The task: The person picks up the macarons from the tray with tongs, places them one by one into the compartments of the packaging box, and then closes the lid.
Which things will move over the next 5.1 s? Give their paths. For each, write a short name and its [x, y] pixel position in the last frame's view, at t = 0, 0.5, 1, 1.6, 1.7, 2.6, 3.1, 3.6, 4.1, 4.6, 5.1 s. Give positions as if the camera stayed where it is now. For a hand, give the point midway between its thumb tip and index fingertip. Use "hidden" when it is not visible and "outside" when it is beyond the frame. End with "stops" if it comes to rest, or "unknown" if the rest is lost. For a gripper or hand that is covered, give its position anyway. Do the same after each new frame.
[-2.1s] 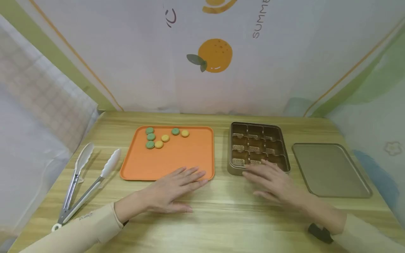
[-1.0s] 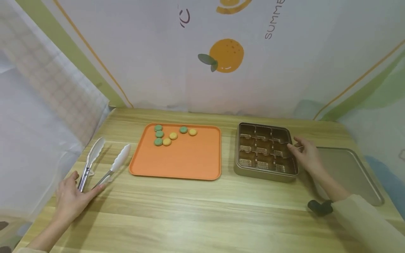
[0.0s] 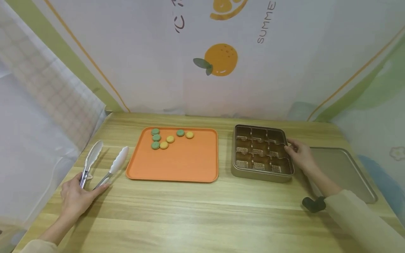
metal tongs with white tips: [92, 181] [105, 172] [120, 168] [122, 163] [122, 162] [121, 164] [145, 159] [195, 157] [211, 155] stops
green macaron: [155, 145] [155, 145] [155, 145] [155, 145] [155, 145] [154, 145] [182, 141] [231, 149] [246, 155] [248, 157] [245, 161]
left hand: [92, 180] [106, 172] [119, 169] [122, 164] [122, 163] [122, 164] [147, 160] [193, 160] [211, 159] stops

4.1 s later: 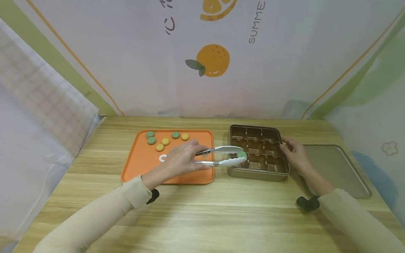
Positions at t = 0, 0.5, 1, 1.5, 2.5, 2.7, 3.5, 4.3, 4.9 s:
metal tongs with white tips: [206, 157] [208, 157] [208, 157] [176, 156] [121, 158] [122, 157] [122, 157] [125, 154] [171, 150]
green macaron: [242, 155] [244, 157] [240, 161] [237, 165] stops
green macaron: [151, 141] [151, 141] [151, 141] [151, 141] [151, 141] [151, 141] [150, 140] [154, 135] [204, 133]
left hand: [206, 161] [209, 161] [209, 160] [176, 159] [119, 159] [121, 159] [123, 159] [126, 156] [170, 153]

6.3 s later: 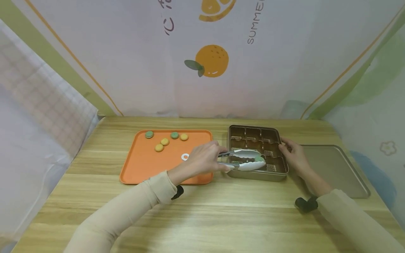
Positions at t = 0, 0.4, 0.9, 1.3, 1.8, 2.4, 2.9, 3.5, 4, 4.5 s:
metal tongs with white tips: [227, 159] [228, 158] [205, 154] [164, 154] [130, 155] [122, 153] stops
green macaron: [259, 159] [256, 162] [252, 166] stops
left hand: [226, 162] [227, 162] [203, 158] [166, 157] [130, 155] [122, 153] stops

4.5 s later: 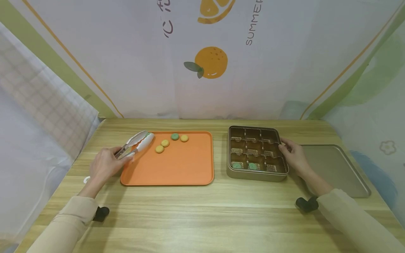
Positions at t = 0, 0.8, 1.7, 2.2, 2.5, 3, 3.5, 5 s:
metal tongs with white tips: [123, 153] [158, 148] [230, 159] [240, 163] [244, 163] [246, 163] [243, 162] [145, 152]
green macaron: [148, 134] [188, 130] [263, 153] [275, 159] [278, 161] [276, 163] hidden [271, 168]
left hand: [124, 153] [159, 150] [228, 162] [240, 165] [244, 165] [246, 164] [243, 164] [145, 152]

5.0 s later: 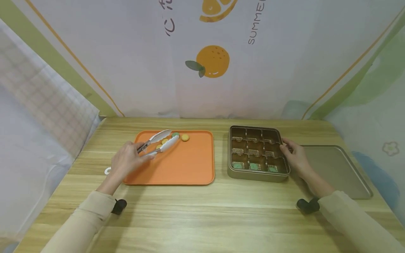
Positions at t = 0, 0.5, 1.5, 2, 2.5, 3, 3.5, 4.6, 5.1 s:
metal tongs with white tips: [146, 151] [148, 149] [149, 149] [150, 148] [178, 149] [204, 151] [210, 151] [197, 155] [161, 161]
green macaron: [175, 135] [175, 135] [175, 135] [178, 131] [210, 133] [237, 141] [241, 144] [239, 151] [239, 151]
left hand: [146, 151] [149, 151] [150, 149] [151, 149] [180, 152] [205, 155] [211, 154] [198, 159] [161, 163]

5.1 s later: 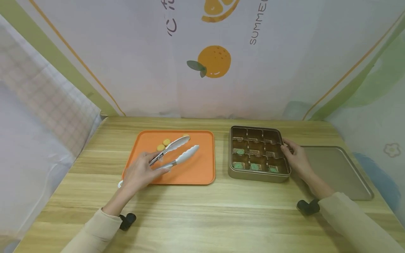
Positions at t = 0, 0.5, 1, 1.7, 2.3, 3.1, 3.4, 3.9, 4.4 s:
metal tongs with white tips: [162, 161] [137, 165] [133, 165] [133, 166] [132, 166] [130, 166] [130, 165] [137, 162] [170, 152]
yellow macaron: [161, 148] [161, 148] [161, 148] [161, 148] [160, 148] [159, 148] [158, 148] [168, 141] [202, 134]
left hand: [162, 163] [137, 165] [131, 166] [132, 167] [131, 167] [130, 167] [130, 167] [138, 162] [172, 154]

